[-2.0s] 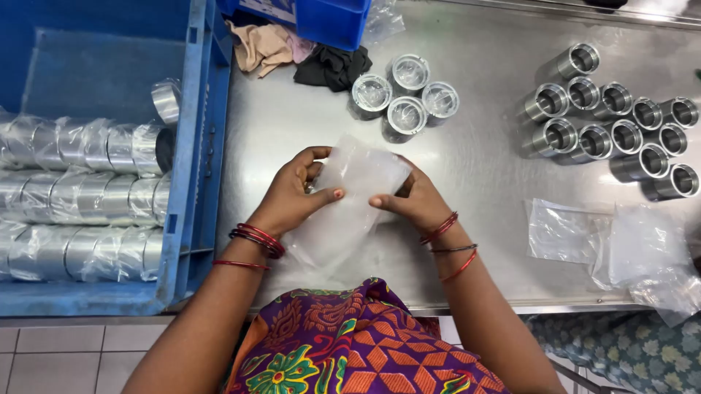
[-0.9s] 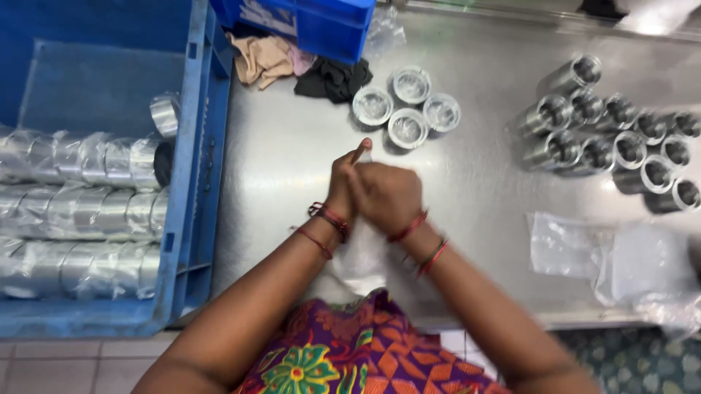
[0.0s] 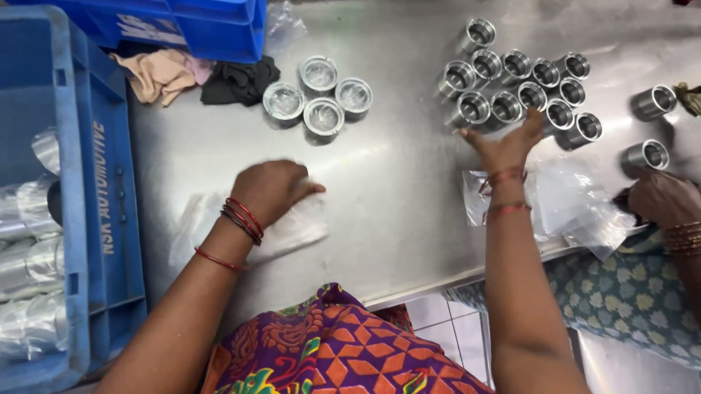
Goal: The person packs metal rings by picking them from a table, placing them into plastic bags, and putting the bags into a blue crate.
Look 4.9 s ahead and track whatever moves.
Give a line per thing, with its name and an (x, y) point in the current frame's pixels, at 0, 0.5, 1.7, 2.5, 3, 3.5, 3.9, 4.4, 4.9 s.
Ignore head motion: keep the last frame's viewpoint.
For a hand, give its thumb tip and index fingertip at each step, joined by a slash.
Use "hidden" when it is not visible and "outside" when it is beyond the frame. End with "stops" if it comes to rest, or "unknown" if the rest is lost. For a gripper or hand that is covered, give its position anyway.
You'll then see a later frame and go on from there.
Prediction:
metal ring: (469, 109) (413, 122) (383, 135) (380, 134) (355, 202) (360, 195) (354, 198) (376, 142) (367, 138)
metal ring: (503, 108) (448, 119) (412, 123) stops
clear plastic bag: hidden hidden hidden (320, 213) (319, 221) (375, 204) (354, 209) (375, 142) hidden
left hand: (325, 195)/(297, 196) (318, 227)/(327, 221) (358, 215)/(350, 212) (346, 208)/(344, 203) (339, 189)/(339, 189) (352, 198)/(348, 194) (338, 220)/(337, 215) (330, 224)/(332, 212) (337, 202)/(335, 199)
right hand: (466, 131)/(533, 103) (427, 152)/(476, 99) (370, 264)/(346, 250) (360, 152)/(391, 110) (369, 192)/(373, 178) (348, 193)/(354, 180) (370, 199)/(347, 188) (386, 181)/(376, 148) (406, 175)/(426, 159)

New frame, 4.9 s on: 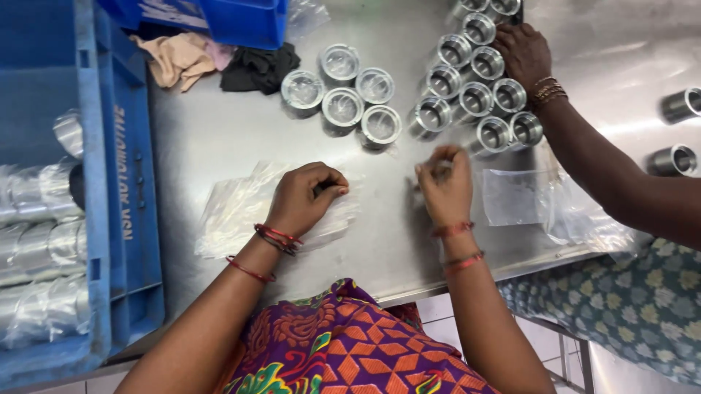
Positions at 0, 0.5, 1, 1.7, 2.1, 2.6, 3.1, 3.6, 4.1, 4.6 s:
metal ring: (430, 116) (403, 178) (355, 196) (348, 205) (438, 173) (424, 125) stops
metal ring: (492, 135) (492, 135) (492, 135) (492, 135) (492, 135) (493, 141) (388, 206) (377, 204) (362, 203) (431, 169)
clear plastic bag: hidden (338, 213) (350, 189) (357, 203) (436, 171) hidden hidden hidden hidden hidden
clear plastic bag: hidden hidden hidden hidden hidden hidden (334, 215) (387, 203) (364, 209) (430, 168)
left hand: (345, 192)/(344, 189) (354, 190)/(353, 185) (343, 167)/(344, 168) (343, 217)/(356, 195) (334, 194)/(338, 185) (347, 190)/(344, 193) (344, 205)/(345, 197) (370, 196)/(368, 194) (343, 222)/(346, 214) (327, 171)/(326, 165)
right hand: (417, 168)/(437, 151) (416, 179)/(421, 142) (359, 219)/(361, 178) (371, 194)/(360, 196) (438, 177)/(449, 167) (465, 149)/(527, 131) (394, 218)/(396, 167) (356, 220)/(350, 182) (386, 208)/(368, 198) (416, 186)/(439, 167)

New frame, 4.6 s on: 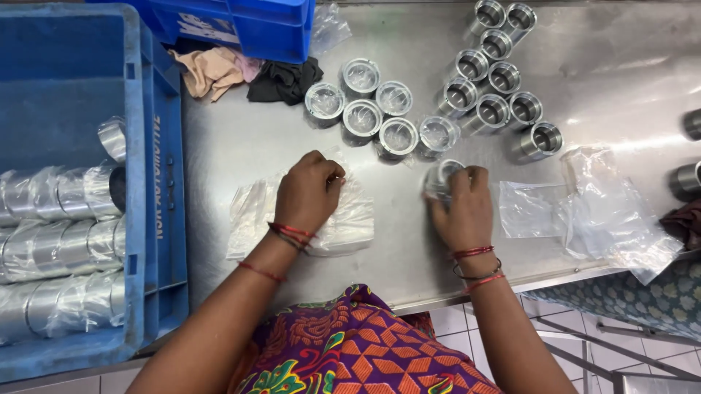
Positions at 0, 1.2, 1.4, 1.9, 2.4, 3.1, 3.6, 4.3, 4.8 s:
metal ring: (445, 178) (430, 151) stops
metal ring: (459, 96) (445, 208) (407, 225) (339, 192) (345, 189) (379, 209) (365, 213) (328, 214) (328, 220)
left hand: (343, 180)/(341, 175) (375, 214)/(371, 210) (374, 218)/(374, 214) (343, 171)/(343, 169) (322, 207)/(318, 196) (356, 214)/(356, 207) (343, 221)/(343, 214) (318, 209)/(315, 203) (313, 217)/(312, 213)
right hand: (429, 196)/(452, 177) (439, 225)/(443, 183) (418, 249)/(406, 209) (370, 224)/(371, 181) (352, 219)/(345, 184) (390, 214)/(393, 199) (387, 226)/(378, 198) (342, 221)/(340, 213) (338, 234)/(336, 208)

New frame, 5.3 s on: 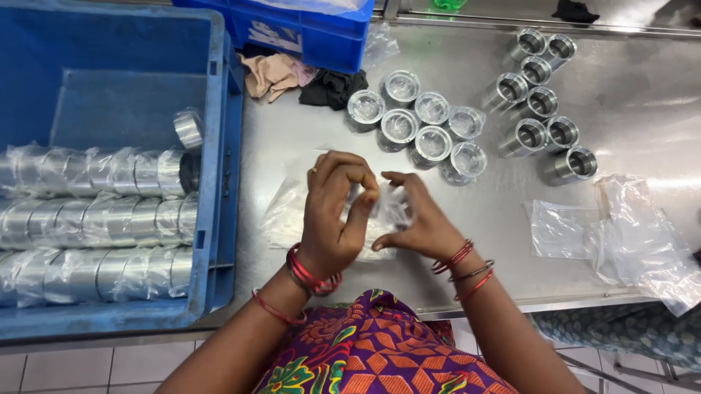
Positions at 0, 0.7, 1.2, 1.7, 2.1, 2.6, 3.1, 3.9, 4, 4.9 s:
metal ring: (389, 208) (396, 200) (396, 195) (436, 130) (443, 136) stops
metal ring: (528, 136) (528, 136) (528, 136) (528, 136) (528, 136) (528, 136) (528, 136) (442, 223) (426, 217) (429, 216)
clear plastic bag: (386, 210) (400, 210) (389, 203) (435, 130) hidden hidden hidden hidden hidden hidden
clear plastic bag: hidden hidden hidden hidden (380, 243) (393, 238) (393, 248) (389, 251) (391, 248) (419, 227)
left hand: (374, 185)/(367, 184) (379, 231)/(376, 224) (376, 221)/(377, 216) (358, 242)/(367, 231) (395, 216)/(393, 201) (398, 213)/(400, 207) (399, 212)/(401, 207) (409, 221)/(411, 214) (408, 215)/(410, 209) (404, 233)/(405, 226)
right hand: (376, 247)/(387, 177) (398, 204)/(403, 185) (388, 195)/(385, 195) (419, 166)/(440, 146) (426, 220)/(425, 205) (432, 218)/(435, 214) (469, 202)/(477, 184) (438, 227)/(442, 214) (441, 213)/(443, 205) (446, 220)/(423, 215)

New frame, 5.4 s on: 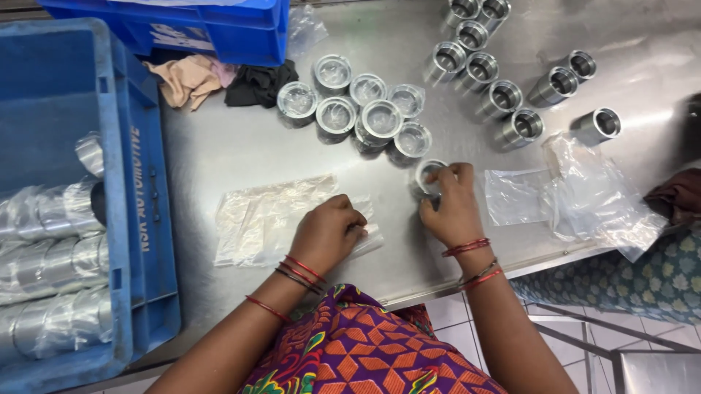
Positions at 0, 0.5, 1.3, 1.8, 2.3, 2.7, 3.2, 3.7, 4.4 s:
metal ring: (522, 127) (522, 127) (375, 224) (352, 215) (329, 208) (375, 180) (384, 170) (383, 176) (343, 207)
clear plastic bag: hidden hidden hidden hidden hidden (301, 213) (300, 215) (316, 217) (331, 213)
left hand: (362, 228)/(363, 223) (361, 216)/(361, 215) (349, 222)/(349, 216) (339, 220)/(337, 216) (299, 204)/(293, 200) (271, 195)/(274, 194) (288, 198)/(290, 196) (310, 207)/(309, 206) (306, 197)/(306, 198)
right hand: (430, 201)/(433, 177) (522, 172)/(544, 147) (378, 230)/(384, 209) (360, 224)/(359, 203) (345, 225)/(352, 205) (392, 205)/(383, 188) (310, 222)/(317, 220) (380, 203)/(388, 161) (350, 245)/(344, 196)

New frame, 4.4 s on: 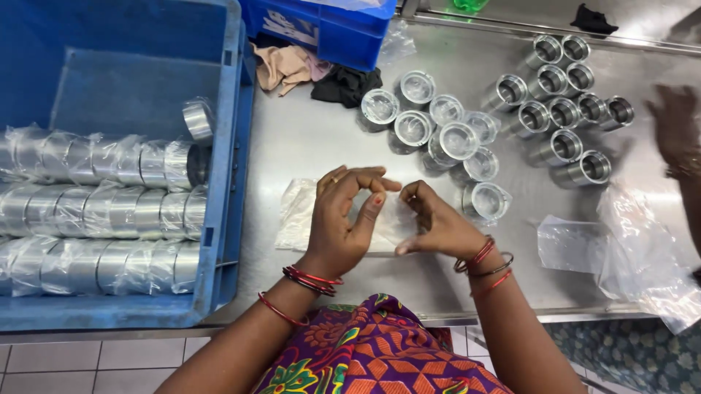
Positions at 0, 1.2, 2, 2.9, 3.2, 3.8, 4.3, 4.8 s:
metal ring: (403, 213) (494, 164) (497, 171) stops
metal ring: (589, 169) (589, 169) (589, 169) (416, 235) (419, 225) (422, 216) (411, 175) (391, 166)
clear plastic bag: (392, 217) (484, 170) hidden hidden hidden hidden hidden hidden
clear plastic bag: hidden hidden hidden (388, 236) (403, 225) (418, 225) (410, 175) (393, 166)
left hand: (383, 195)/(382, 196) (390, 218)/(396, 211) (398, 228)/(394, 222) (396, 225)/(397, 220) (409, 217)/(410, 210) (405, 245)/(405, 232) (386, 226)/(387, 220) (384, 220)/(382, 217)
right hand: (399, 252)/(400, 204) (492, 196)/(489, 176) (570, 198)/(593, 177) (429, 229)/(431, 222) (411, 247)/(417, 215) (429, 228)/(418, 218) (422, 182)/(419, 167) (467, 229)/(452, 220)

